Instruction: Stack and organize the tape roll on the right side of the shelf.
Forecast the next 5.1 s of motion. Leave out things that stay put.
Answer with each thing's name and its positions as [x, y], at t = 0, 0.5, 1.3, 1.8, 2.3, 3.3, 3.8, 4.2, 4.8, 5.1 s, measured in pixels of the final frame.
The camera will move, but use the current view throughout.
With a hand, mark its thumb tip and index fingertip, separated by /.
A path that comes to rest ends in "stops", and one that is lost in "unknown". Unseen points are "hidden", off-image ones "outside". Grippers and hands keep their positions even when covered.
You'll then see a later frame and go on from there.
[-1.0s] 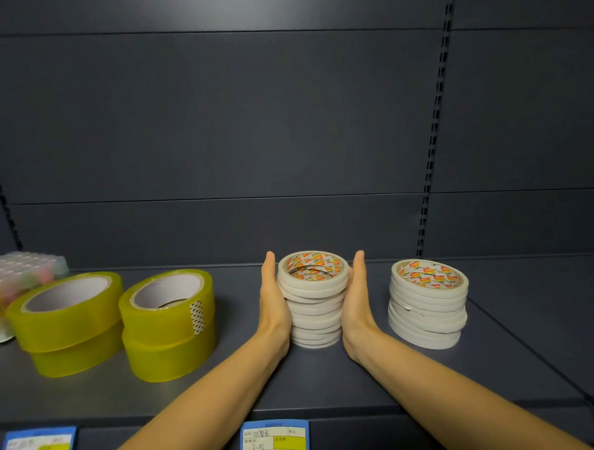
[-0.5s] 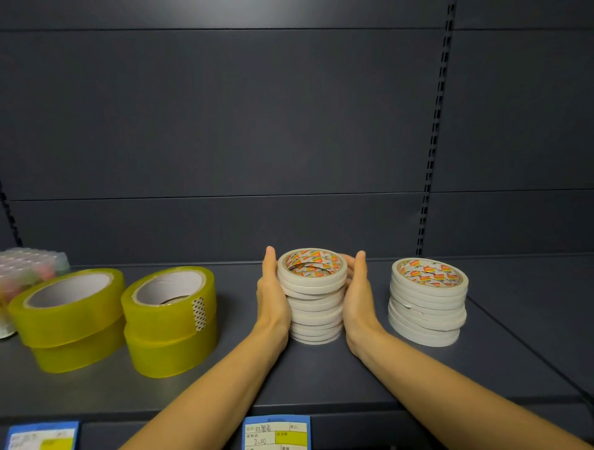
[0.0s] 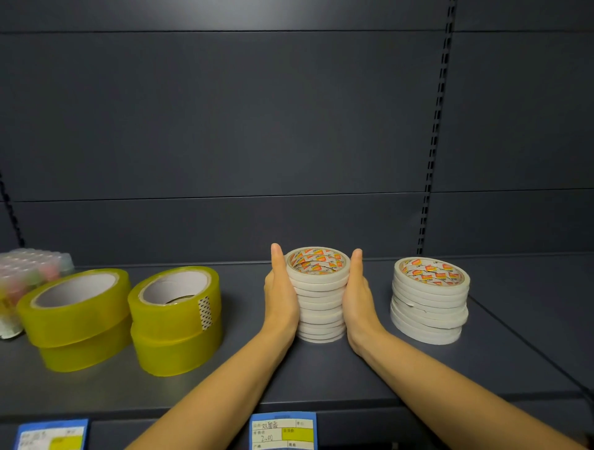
stack of white tape rolls: [319, 293] [320, 293] [334, 296] stops
yellow tape roll pair with patterned label: [176, 320] [176, 320] [176, 320] [182, 320] [208, 303] [204, 301] stops
plain yellow tape roll pair: [77, 318] [77, 318] [77, 318] [77, 318] [77, 318] [77, 318] [84, 319] [114, 311] stops
left hand: [274, 244]/[315, 259] [277, 249]/[311, 259] [260, 269]/[277, 270] [134, 297]/[150, 280] [164, 263]/[197, 271] [137, 278]/[153, 262] [44, 265]/[90, 279] [71, 267]/[115, 274] [20, 272]/[49, 270] outside
right hand: [352, 249]/[316, 259] [353, 251]/[318, 256] [371, 258]/[363, 239] [222, 267]/[212, 271] [233, 260]/[209, 272] [198, 255]/[199, 220] [127, 277]/[137, 279] [155, 268]/[143, 279] [110, 267]/[134, 265] outside

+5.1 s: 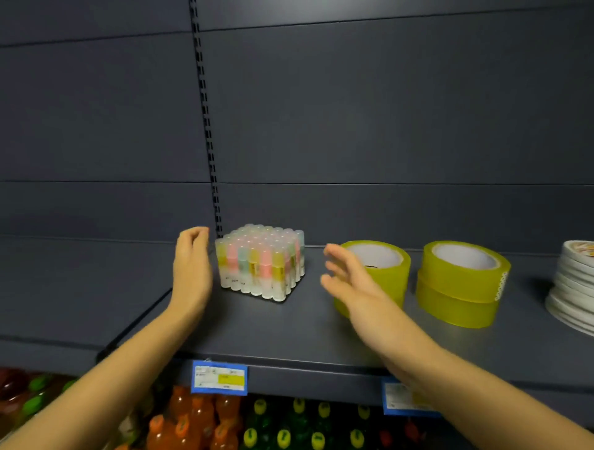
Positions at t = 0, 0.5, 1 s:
pack of colorful glue sticks: [261, 262] [259, 263] [246, 274]
left hand: [203, 232]/[213, 228] [214, 236]/[251, 249] [196, 252]/[237, 264]
right hand: [318, 273]/[316, 244] [294, 240]/[277, 250] [289, 247]/[247, 263]

